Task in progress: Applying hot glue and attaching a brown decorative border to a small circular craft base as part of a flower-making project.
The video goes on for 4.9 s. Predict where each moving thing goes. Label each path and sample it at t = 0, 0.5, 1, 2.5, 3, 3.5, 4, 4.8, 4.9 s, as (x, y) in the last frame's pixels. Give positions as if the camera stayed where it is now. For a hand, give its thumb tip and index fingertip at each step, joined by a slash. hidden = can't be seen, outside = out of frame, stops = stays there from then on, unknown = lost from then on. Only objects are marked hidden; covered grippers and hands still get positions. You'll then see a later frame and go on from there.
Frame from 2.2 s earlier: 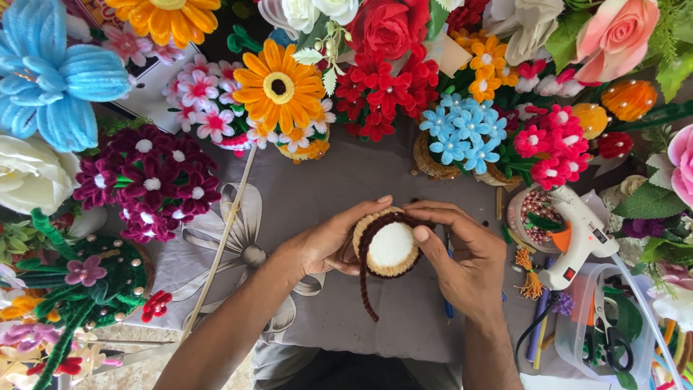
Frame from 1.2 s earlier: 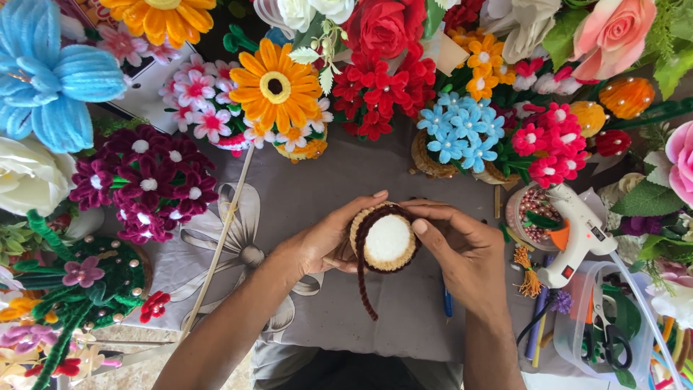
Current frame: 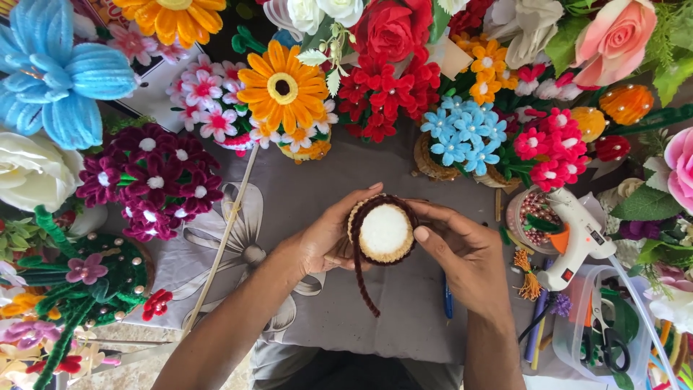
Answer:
small round tan basket with brown trim: (382, 230) (387, 235) (390, 236) (390, 243) (386, 224) (379, 220) (381, 216) (388, 231) (387, 230)
left hand: (378, 185)/(377, 234) (386, 188)/(380, 236) (393, 193)/(384, 240) (401, 217)/(397, 245) (374, 180)/(389, 227) (368, 174)/(400, 224) (372, 184)/(393, 224) (384, 199)/(408, 207) (384, 198)/(407, 205)
right hand: (414, 231)/(414, 204) (420, 223)/(419, 204) (419, 219)/(416, 208) (418, 221)/(413, 218) (483, 200)/(465, 209) (463, 204)/(456, 225) (418, 225)/(423, 192) (410, 231)/(422, 216) (411, 230)/(421, 217)

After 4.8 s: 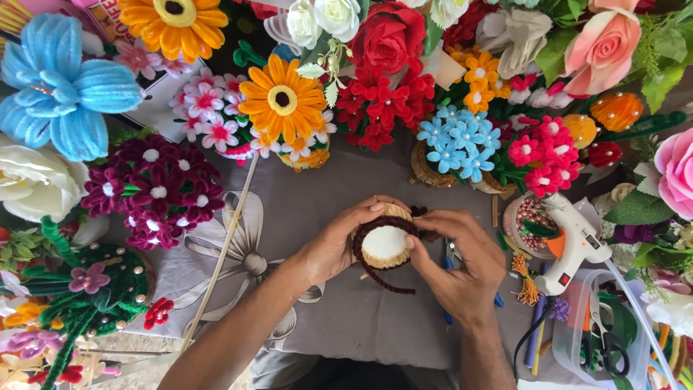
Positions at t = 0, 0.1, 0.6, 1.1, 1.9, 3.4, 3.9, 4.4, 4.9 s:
small round tan basket with brown trim: (386, 237) (385, 236) (387, 239) (388, 239) (385, 230) (381, 229) (383, 231) (383, 231) (377, 218)
white hot glue gun: (576, 236) (576, 236) (576, 236) (576, 236) (576, 236) (576, 236) (580, 239) (596, 301) (491, 302)
left hand: (382, 206)/(405, 213) (381, 205)/(404, 212) (382, 214)/(404, 210) (385, 214)/(405, 211) (373, 198)/(397, 209) (371, 207)/(398, 200) (372, 211)/(400, 203) (373, 209)/(403, 203) (367, 200)/(390, 187)
right hand: (407, 237)/(419, 223) (408, 236)/(418, 224) (412, 224)/(416, 226) (414, 220)/(415, 223) (410, 219)/(417, 213) (562, 287)/(581, 300) (555, 251)/(543, 277) (561, 307)/(582, 307) (465, 306)/(475, 275)

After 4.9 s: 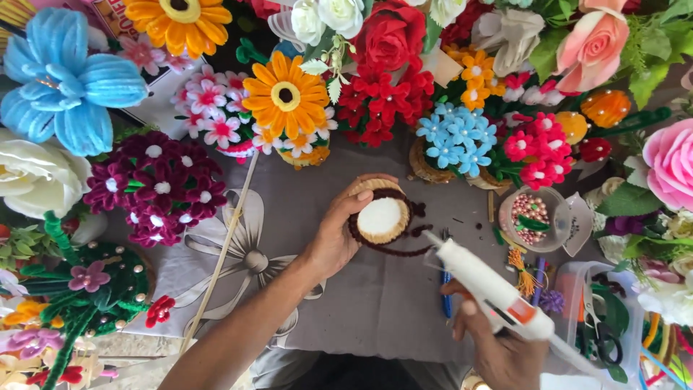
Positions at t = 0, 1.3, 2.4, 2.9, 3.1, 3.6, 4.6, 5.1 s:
small round tan basket with brown trim: (380, 213) (368, 195) stops
white hot glue gun: (493, 292) (427, 261) (432, 261) (438, 261) (440, 259) (443, 257) (447, 255) (450, 253)
left hand: (371, 195)/(393, 183) (358, 184)/(374, 169) stops
right hand: (466, 298)/(475, 269) (421, 277)/(431, 281) (424, 280)/(432, 280) (427, 276)/(444, 279) (430, 277)/(445, 282) (432, 272)/(449, 279) (436, 270)/(452, 280) (438, 268)/(449, 270)

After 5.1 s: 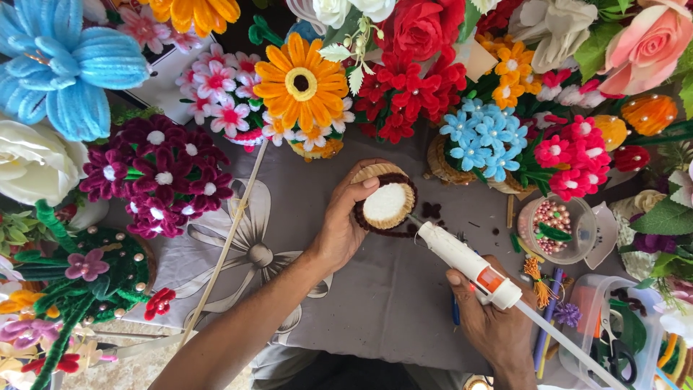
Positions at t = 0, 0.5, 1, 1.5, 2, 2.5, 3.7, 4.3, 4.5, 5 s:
white hot glue gun: (471, 266) (474, 266) (478, 262) (479, 259) (481, 257) (481, 255) (483, 250) (484, 248) stops
right hand: (452, 275)/(462, 278) (454, 274)/(463, 278) (459, 272)/(464, 276) (460, 270)/(466, 267) (462, 269)/(471, 261) (462, 266)/(473, 253) (465, 259)/(473, 247) (464, 257)/(472, 244) (464, 257)/(474, 251) (465, 254)/(476, 248)

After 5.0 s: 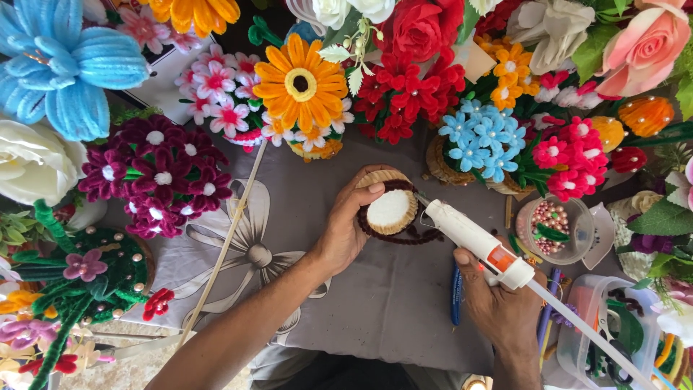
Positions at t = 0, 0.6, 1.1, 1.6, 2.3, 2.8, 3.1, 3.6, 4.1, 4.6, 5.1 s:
white hot glue gun: (481, 245) (480, 243) (480, 243) (481, 243) (482, 243) (482, 243) (486, 244) (531, 265) (587, 276) (585, 254) (589, 256)
right hand: (463, 255)/(475, 248) (461, 253)/(472, 246) (461, 253)/(472, 249) (462, 253)/(472, 246) (464, 252)/(468, 247) (465, 253)/(471, 247) (466, 254)/(476, 240) (521, 270)/(501, 258) (561, 282)/(545, 296) (560, 252)/(544, 301) (568, 254)/(533, 290)

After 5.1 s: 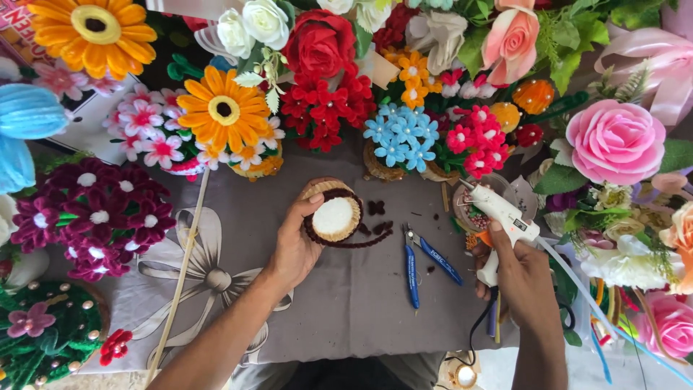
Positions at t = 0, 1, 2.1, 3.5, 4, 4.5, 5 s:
small round tan basket with brown trim: (331, 212) (333, 214) (328, 215) (345, 214) (346, 214) stops
left hand: (318, 198)/(335, 187) (320, 198)/(338, 184) (314, 198)/(337, 187) (353, 234)/(349, 193) (358, 237)/(353, 195) (360, 240)/(356, 195) (361, 246)/(358, 193)
right hand: (491, 222)/(471, 260) (496, 225)/(477, 255) (371, 242)/(362, 250) (378, 227)/(380, 232) (378, 230)/(382, 233) (380, 229)/(384, 229) (388, 216)/(388, 221)

